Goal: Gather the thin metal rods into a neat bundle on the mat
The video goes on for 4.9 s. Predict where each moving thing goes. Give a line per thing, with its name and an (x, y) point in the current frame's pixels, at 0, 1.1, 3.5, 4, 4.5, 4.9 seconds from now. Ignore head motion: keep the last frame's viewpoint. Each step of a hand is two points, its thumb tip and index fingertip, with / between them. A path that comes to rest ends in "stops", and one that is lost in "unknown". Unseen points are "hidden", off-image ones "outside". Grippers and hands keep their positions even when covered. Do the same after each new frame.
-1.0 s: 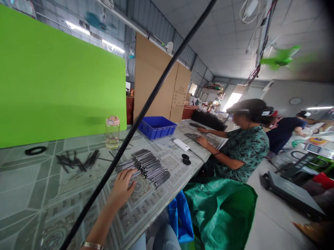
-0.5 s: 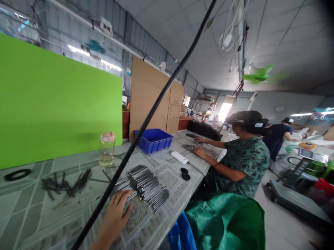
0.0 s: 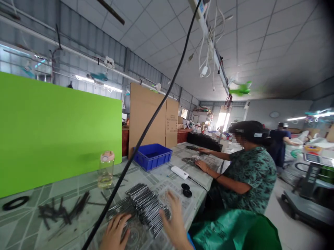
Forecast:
left hand: (126, 226)/(130, 216) (126, 234)/(131, 228) unknown
right hand: (160, 211)/(164, 197) (155, 224)/(149, 218) unknown

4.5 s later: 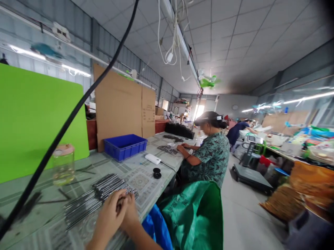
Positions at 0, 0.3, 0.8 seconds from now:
left hand: (127, 198)/(127, 191) (112, 204)/(114, 200) (112, 206)/(114, 205)

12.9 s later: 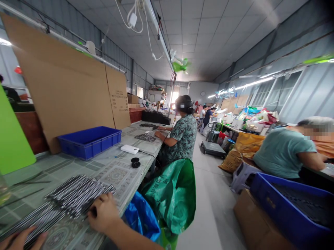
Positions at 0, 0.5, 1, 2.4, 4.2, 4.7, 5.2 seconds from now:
right hand: (88, 215)/(90, 211) (88, 214)/(90, 211) (90, 213)/(89, 211) (86, 219)/(87, 214) (83, 222)/(86, 213) (81, 224)/(86, 214) (79, 224)/(86, 214)

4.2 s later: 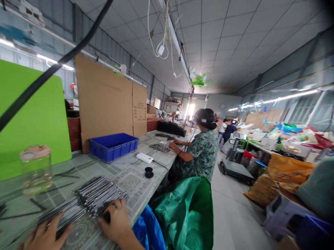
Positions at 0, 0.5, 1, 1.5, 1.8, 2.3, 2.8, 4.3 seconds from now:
right hand: (99, 223)/(102, 215) (96, 225)/(102, 215) (95, 225)/(102, 216) (96, 225)/(102, 215) (97, 225)/(102, 215) (96, 225)/(103, 215) (100, 222)/(104, 215) (105, 217)/(105, 215)

